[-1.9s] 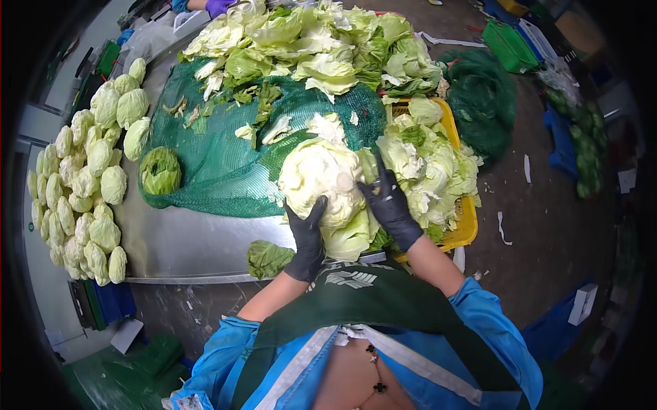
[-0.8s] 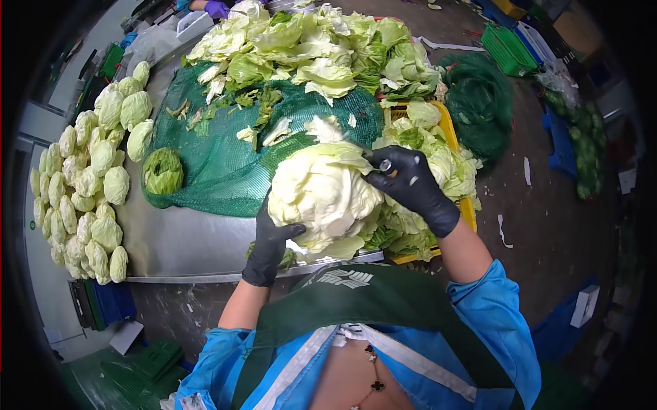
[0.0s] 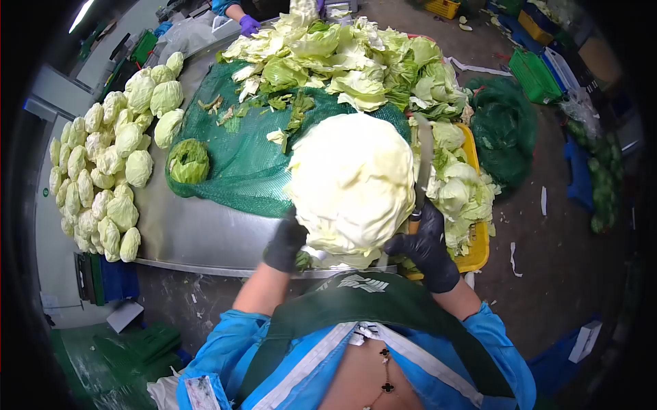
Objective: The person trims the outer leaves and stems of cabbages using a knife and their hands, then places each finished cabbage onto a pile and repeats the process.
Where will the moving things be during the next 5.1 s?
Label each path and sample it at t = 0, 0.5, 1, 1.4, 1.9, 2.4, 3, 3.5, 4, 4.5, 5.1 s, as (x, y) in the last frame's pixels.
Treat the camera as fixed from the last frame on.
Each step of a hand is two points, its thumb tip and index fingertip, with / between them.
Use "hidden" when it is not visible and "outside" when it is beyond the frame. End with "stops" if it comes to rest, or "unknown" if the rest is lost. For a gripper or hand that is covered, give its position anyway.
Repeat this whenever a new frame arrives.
pale white cabbage: (351, 184) (331, 177) (299, 166) (308, 154) (208, 159) (145, 239) (137, 234) stops
green leafy cabbage: (189, 162) (189, 162) (189, 162) (189, 162) (189, 162) (189, 162) (193, 165) (192, 181) (200, 224) (299, 212) (347, 187)
curved knife with wooden handle: (422, 172) (409, 151) (394, 248) (368, 176) (298, 195) (201, 226) (277, 241) (218, 178) (213, 212) (339, 224) (379, 216)
left hand: (279, 202)/(316, 172) (301, 180)/(326, 162) (322, 191)/(325, 171) (274, 194)/(279, 170) (172, 192)/(183, 172) (126, 252)/(133, 243) (177, 148)/(179, 139) (173, 190)/(171, 160) (171, 232)/(175, 217) (282, 244)/(248, 185) (364, 199)/(353, 152)
right hand: (380, 250)/(393, 178) (377, 194)/(384, 168) (381, 251)/(385, 229) (337, 204)/(354, 164) (287, 211)/(287, 209) (198, 242)/(196, 239) (270, 240)/(271, 234) (208, 178)/(215, 164) (204, 226)/(214, 213) (321, 229)/(327, 208) (375, 229)/(382, 217)

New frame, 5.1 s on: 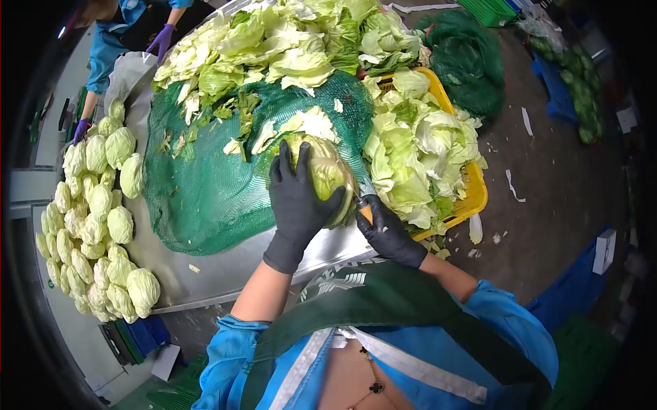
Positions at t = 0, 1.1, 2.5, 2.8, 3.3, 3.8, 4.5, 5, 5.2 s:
green leafy cabbage: (316, 179) (316, 172) (303, 183) (307, 180) (310, 179) (324, 203) (337, 210) (331, 190) (333, 191)
curved knife with wooden handle: (359, 200) (353, 175) (372, 183) (360, 179) (355, 165) (415, 117) (366, 170) (356, 190) (356, 190)
left hand: (337, 190)/(307, 146) (323, 169)/(295, 134) (286, 177)/(258, 148) (296, 164)/(264, 146) (298, 162)/(266, 148) (290, 194)/(261, 166) (328, 218)/(285, 190) (326, 209)/(286, 173) (326, 207)/(291, 172)
right hand: (359, 216)/(363, 200) (351, 192)/(355, 176) (358, 187)/(360, 176) (352, 195)/(352, 165) (355, 176)/(363, 147) (399, 131)/(413, 124) (370, 176)/(374, 160) (372, 196)/(368, 168) (369, 201)/(369, 170)

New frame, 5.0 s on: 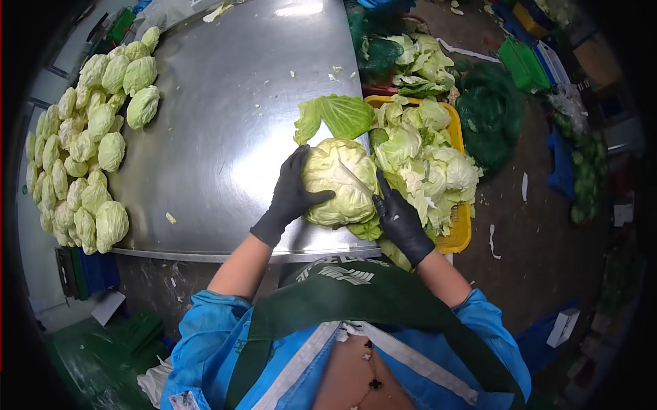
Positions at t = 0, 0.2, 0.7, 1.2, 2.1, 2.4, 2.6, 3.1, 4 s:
green leafy cabbage: (338, 182) (339, 184) (340, 184) (321, 177) (343, 176) (345, 177) (345, 176) (344, 177) (339, 165)
curved knife with wooden handle: (364, 189) (363, 189) (365, 166) (394, 169) (365, 197) (368, 186) (409, 180) (367, 152) (361, 167)
left hand: (331, 196)/(304, 150) (331, 196)/(309, 151) (331, 198)/(309, 154) (293, 162)/(275, 134) (348, 195)/(311, 146) (349, 194)/(310, 148) (349, 195)/(310, 150) (348, 194)/(313, 146) (341, 182)/(304, 138)
right hand: (377, 198)/(381, 172) (372, 202)/(382, 174) (367, 173)/(382, 150) (387, 173)/(391, 182) (369, 222)/(384, 195) (374, 205)/(390, 178) (394, 183)/(412, 162) (360, 174)/(372, 146) (372, 179)/(383, 148)

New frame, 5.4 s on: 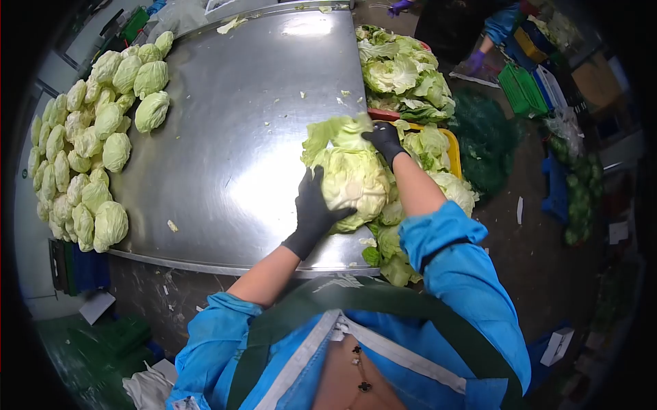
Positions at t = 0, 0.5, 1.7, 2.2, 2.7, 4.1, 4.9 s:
green leafy cabbage: (351, 186) (353, 188) (362, 247) (374, 234) (341, 212) (348, 210) (318, 215)
curved knife with wooden handle: hidden (391, 172) (404, 230) (410, 240) (370, 218) (417, 173) (409, 175)
left hand: (351, 214)/(318, 171) (354, 171)/(330, 142) (331, 230)/(340, 218) (363, 246)/(373, 198) (323, 194)/(317, 181) (298, 199)/(312, 191) (309, 191)/(335, 186)
right hand: (360, 144)/(369, 132) (381, 170)/(399, 154) (392, 270)/(396, 221) (387, 243)/(396, 213) (376, 235)/(387, 210) (394, 188)/(409, 169) (390, 206)/(399, 188)

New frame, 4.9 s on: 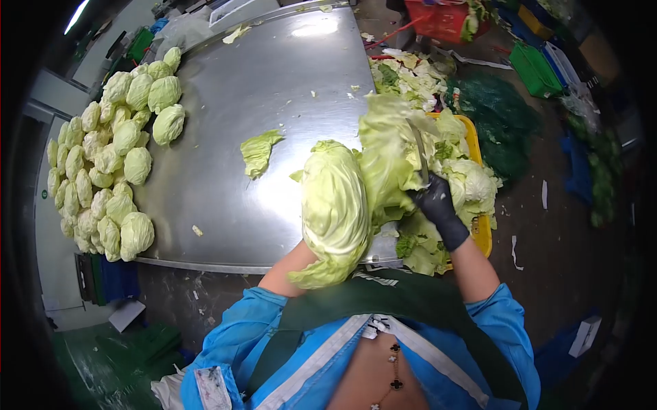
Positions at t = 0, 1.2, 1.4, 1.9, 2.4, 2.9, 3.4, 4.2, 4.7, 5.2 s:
green leafy cabbage: (335, 208) (346, 262) (342, 254) (326, 210) (340, 211) (352, 212) (349, 202) (353, 188) (352, 190) (358, 193)
curved knife with wooden handle: (422, 162) (358, 191) (405, 170) (433, 183) (368, 205) (388, 176) (402, 147) (404, 188) (381, 206) (390, 198)
left hand: (325, 186)/(350, 178) (309, 192)/(302, 140) (275, 222)/(324, 215) (297, 214)/(306, 190) unknown
right hand: (406, 194)/(414, 176) (375, 245)/(362, 218) (388, 225)/(369, 185) (390, 209)/(388, 182) (376, 221)/(382, 192) (383, 177)/(390, 162) (386, 169)/(393, 151) (394, 195)/(402, 172) (385, 222)/(398, 195) (392, 212)/(406, 186)

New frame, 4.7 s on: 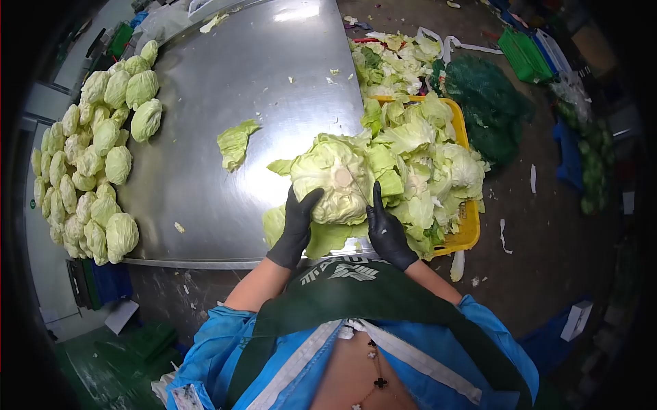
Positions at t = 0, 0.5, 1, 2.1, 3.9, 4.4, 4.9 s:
green leafy cabbage: (331, 181) (339, 183) (333, 194) (324, 177) (268, 214) (149, 232) (117, 186)
curved knife with wooden handle: (362, 197) (371, 187) (398, 138) (402, 129) (308, 181) (172, 186) (268, 231)
left hand: (321, 192)/(313, 176) (327, 197)/(314, 182) (287, 205)/(301, 189) (305, 201)/(307, 167) (220, 216)/(259, 186) (195, 226)/(191, 205) (204, 204)/(175, 177)
right hand: (367, 213)/(379, 185) (373, 202)/(388, 175) (388, 153)/(395, 155) (372, 197)/(378, 143) (278, 191)/(277, 171) (176, 221)/(167, 212) (247, 248)/(247, 237)

